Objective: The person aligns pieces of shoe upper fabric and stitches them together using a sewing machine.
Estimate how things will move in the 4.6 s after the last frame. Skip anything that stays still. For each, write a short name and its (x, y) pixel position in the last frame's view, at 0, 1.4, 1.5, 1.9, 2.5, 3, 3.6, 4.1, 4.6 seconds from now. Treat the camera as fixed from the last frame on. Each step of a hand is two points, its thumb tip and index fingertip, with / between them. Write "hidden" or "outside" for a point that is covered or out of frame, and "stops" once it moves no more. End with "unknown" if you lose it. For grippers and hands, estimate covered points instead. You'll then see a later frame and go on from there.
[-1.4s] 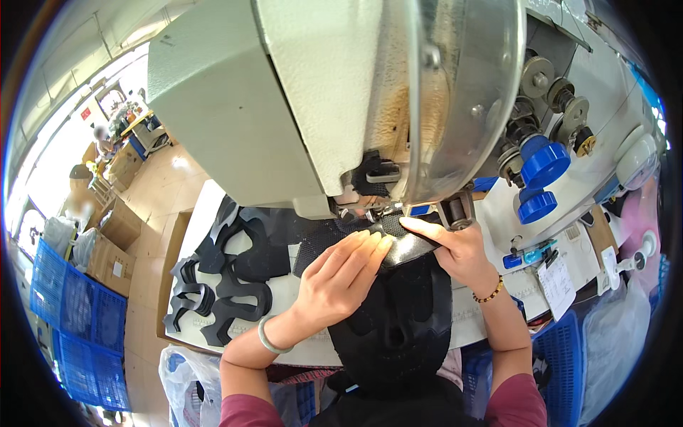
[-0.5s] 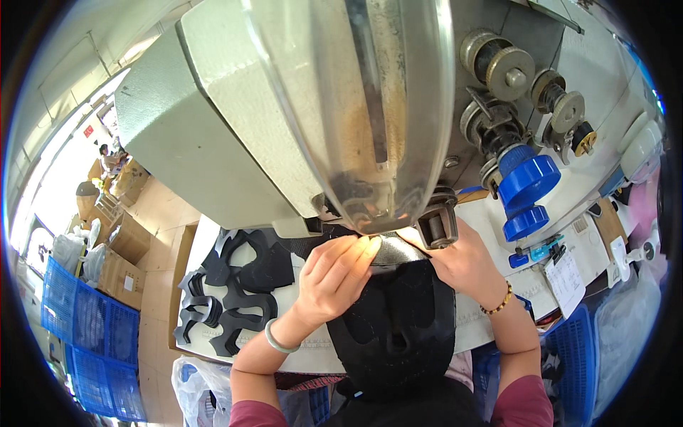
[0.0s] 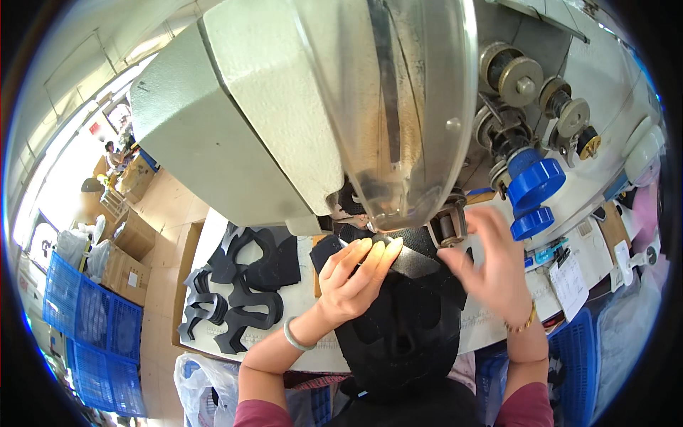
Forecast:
black mesh shoe upper: (406, 254) (405, 270) (403, 269) (389, 270) (400, 269) (429, 295) (333, 344) (385, 334) (381, 319)
left hand: (379, 260)/(393, 245) (368, 262)/(384, 252) (366, 262)/(384, 252) (354, 259)/(384, 243) (366, 259)/(383, 239) (337, 247)/(334, 256) (301, 260)/(312, 286) (314, 271)/(335, 286) (244, 281)/(232, 287)
right hand: (449, 250)/(455, 220) (405, 286)/(418, 307) (404, 286)/(420, 307) (399, 296)/(417, 303) (459, 204)/(475, 165) outside/(431, 405) (445, 198)/(441, 177) (437, 259)/(453, 260) (402, 275)/(409, 268)

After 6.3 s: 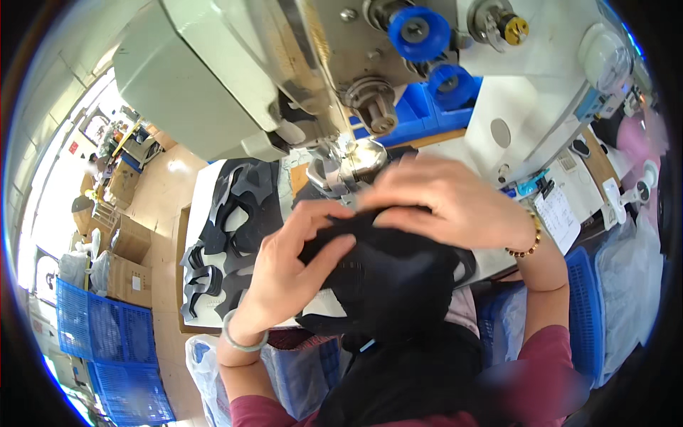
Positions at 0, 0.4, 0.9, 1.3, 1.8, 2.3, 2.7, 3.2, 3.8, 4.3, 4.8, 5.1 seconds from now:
black mesh shoe upper: (395, 272) (373, 253) (366, 260) (363, 257) (370, 248) (369, 235) (376, 229) (378, 218) (382, 221) (379, 221) (379, 221) (371, 219)
black curved overlay piece: (390, 240) (390, 231) (385, 235) (385, 234) (394, 230) (377, 202) (380, 187) (380, 184) (379, 181) (380, 184) (378, 173) (367, 198)
left hand: (343, 242)/(334, 205) (347, 214)/(330, 202) (338, 226)/(327, 217) (337, 225)/(327, 213) (341, 219)/(323, 204) (346, 198)/(314, 169) (345, 184)/(336, 181) (353, 188)/(345, 178) (351, 192)/(344, 178) (349, 193)/(342, 178) (338, 184)/(330, 174) (353, 219)/(362, 182)
right hand: (377, 212)/(383, 193) (400, 249)/(407, 245) (401, 246)/(418, 233) (395, 251)/(414, 233) (399, 252)/(428, 227) (398, 208)/(394, 204) (399, 187)/(401, 183) (397, 184)/(406, 177) (393, 176)/(413, 167) (392, 179)/(397, 170) (394, 181)/(390, 156) (372, 197)/(390, 200)

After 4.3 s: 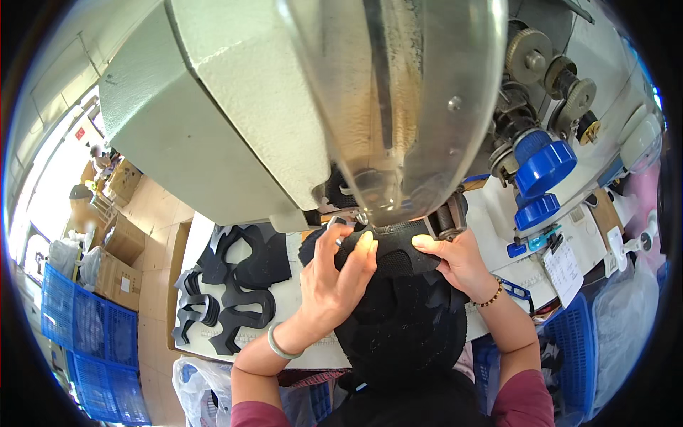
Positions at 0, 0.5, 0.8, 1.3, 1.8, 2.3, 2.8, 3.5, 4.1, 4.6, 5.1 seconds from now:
black mesh shoe upper: (397, 283) (397, 282) (390, 282) (406, 285) (404, 274) (406, 276) (398, 289) (396, 290) (390, 283) (381, 276) (386, 280)
black curved overlay piece: (402, 246) (402, 234) (389, 260) (386, 262) (377, 259) (380, 263) (376, 263) (377, 264) (374, 253) (377, 245) (377, 245)
left hand: (368, 250)/(364, 237) (358, 240)/(352, 231) (371, 278)/(385, 243) (355, 269)/(385, 244) (431, 301)/(423, 289) (432, 295)/(427, 297) (383, 289)/(363, 290) (348, 263)/(350, 283) (339, 244)/(343, 266) (334, 225)/(335, 249) (357, 262)/(351, 242)
right hand: (414, 239)/(420, 230) (416, 242)/(414, 213) (395, 261)/(412, 264) (450, 251)/(464, 242) (446, 274)/(456, 264) (448, 272)/(450, 249) (435, 277)/(429, 265) (438, 288)/(434, 277) (428, 276)/(423, 267) (419, 266)/(417, 256) (397, 272)/(394, 263)

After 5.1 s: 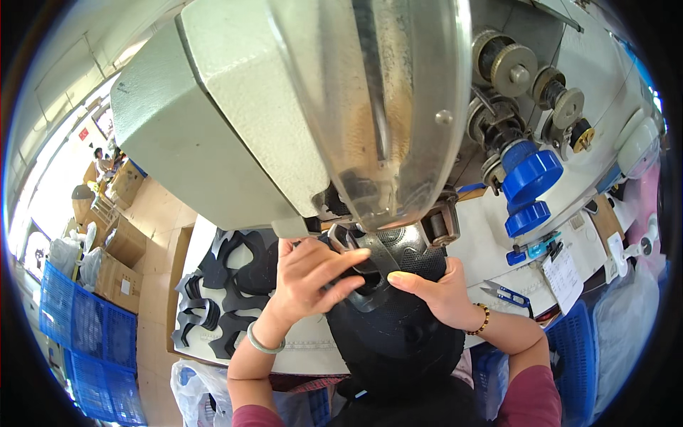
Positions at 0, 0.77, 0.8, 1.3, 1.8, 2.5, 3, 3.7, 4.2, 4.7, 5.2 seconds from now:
black mesh shoe upper: (384, 288) (371, 293) (371, 293) (365, 281) (377, 265) (382, 263) (378, 263) (380, 262) (386, 253) (367, 266) (359, 265)
black curved overlay piece: (376, 254) (392, 240) (392, 239) hidden hidden hidden hidden hidden hidden (334, 292) (339, 288)
left hand: (356, 270)/(350, 251) (355, 277)/(357, 246) (353, 276)/(357, 248) (337, 269)/(352, 248) (345, 261)/(355, 241) (355, 266)/(357, 244) (341, 261)/(351, 248) (341, 271)/(355, 250) (355, 266)/(361, 246) (326, 269)/(354, 250) (328, 265)/(355, 244)
right hand: (395, 281)/(392, 272) (368, 263)/(365, 256) (368, 262)/(364, 255) (371, 263)/(365, 256) (374, 280)/(370, 295) (396, 258)/(392, 278) (410, 242)/(403, 263) (367, 285)/(360, 285) (384, 266)/(379, 269) (362, 280)/(360, 300) (371, 275)/(370, 305)

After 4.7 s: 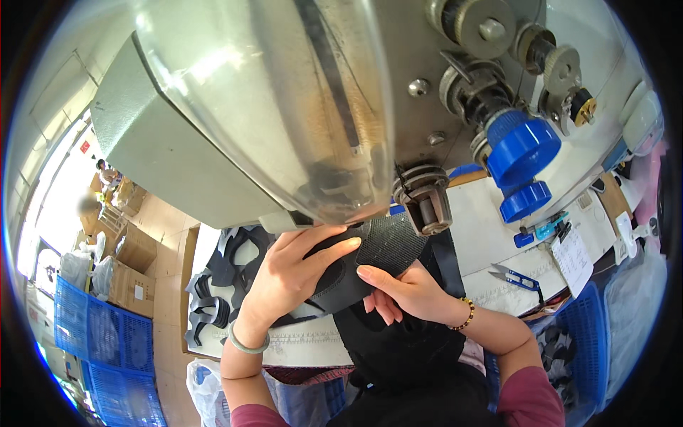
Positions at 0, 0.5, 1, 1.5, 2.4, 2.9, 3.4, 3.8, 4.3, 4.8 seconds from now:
black mesh shoe upper: (368, 254) (360, 254) (359, 270) (391, 268) (386, 276) (389, 273) (393, 264) (384, 262) (385, 259) (376, 260)
black curved overlay piece: (336, 283) (340, 278) (350, 290) (391, 257) (396, 265) (403, 272) (400, 252) (392, 249) (399, 259) (384, 259)
left hand: (327, 260)/(353, 239) (328, 256)/(354, 233) (343, 255)/(360, 231) (365, 262)/(360, 226) (359, 275)/(374, 272) (351, 292)/(371, 277) (356, 267)/(372, 258) (345, 259)/(357, 242) (357, 258)/(362, 245) (347, 250)/(345, 234)
right hand: (364, 269)/(363, 289) (372, 263)/(374, 294) (375, 266)/(362, 282) (393, 241)/(381, 242) (435, 226)/(456, 243) (427, 246)/(461, 255) (423, 220)/(436, 229) (417, 220)/(432, 231) (419, 229)/(424, 242) (411, 231)/(414, 254)

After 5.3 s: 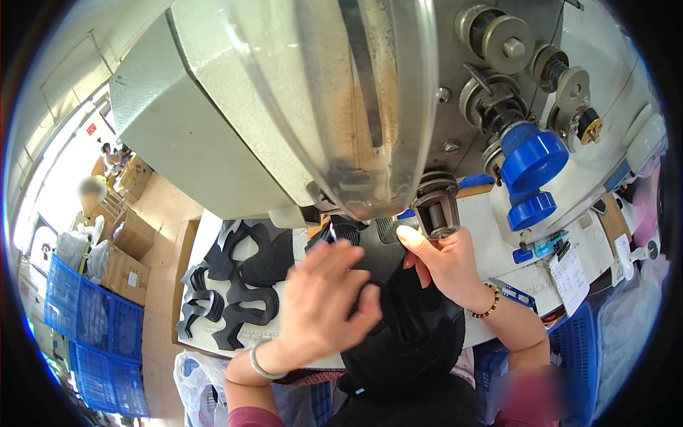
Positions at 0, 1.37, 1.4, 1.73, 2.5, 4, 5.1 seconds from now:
black mesh shoe upper: (379, 251) (390, 230) (390, 231) (387, 228) (387, 229) (257, 219) (260, 225)
black curved overlay piece: (379, 253) (395, 230) (394, 231) (395, 226) (391, 230) hidden hidden
left hand: (367, 284)/(363, 270) (376, 244)/(374, 232) (375, 244)/(373, 232) (377, 244)/(374, 240) (356, 230)/(353, 224) (207, 155)/(212, 147) (211, 192)/(207, 200)
right hand: (404, 230)/(407, 257) (438, 217)/(436, 201) (441, 220)/(438, 202) (446, 229)/(439, 222) (417, 255)/(409, 241) (453, 202)/(455, 186) (382, 309)/(393, 299)

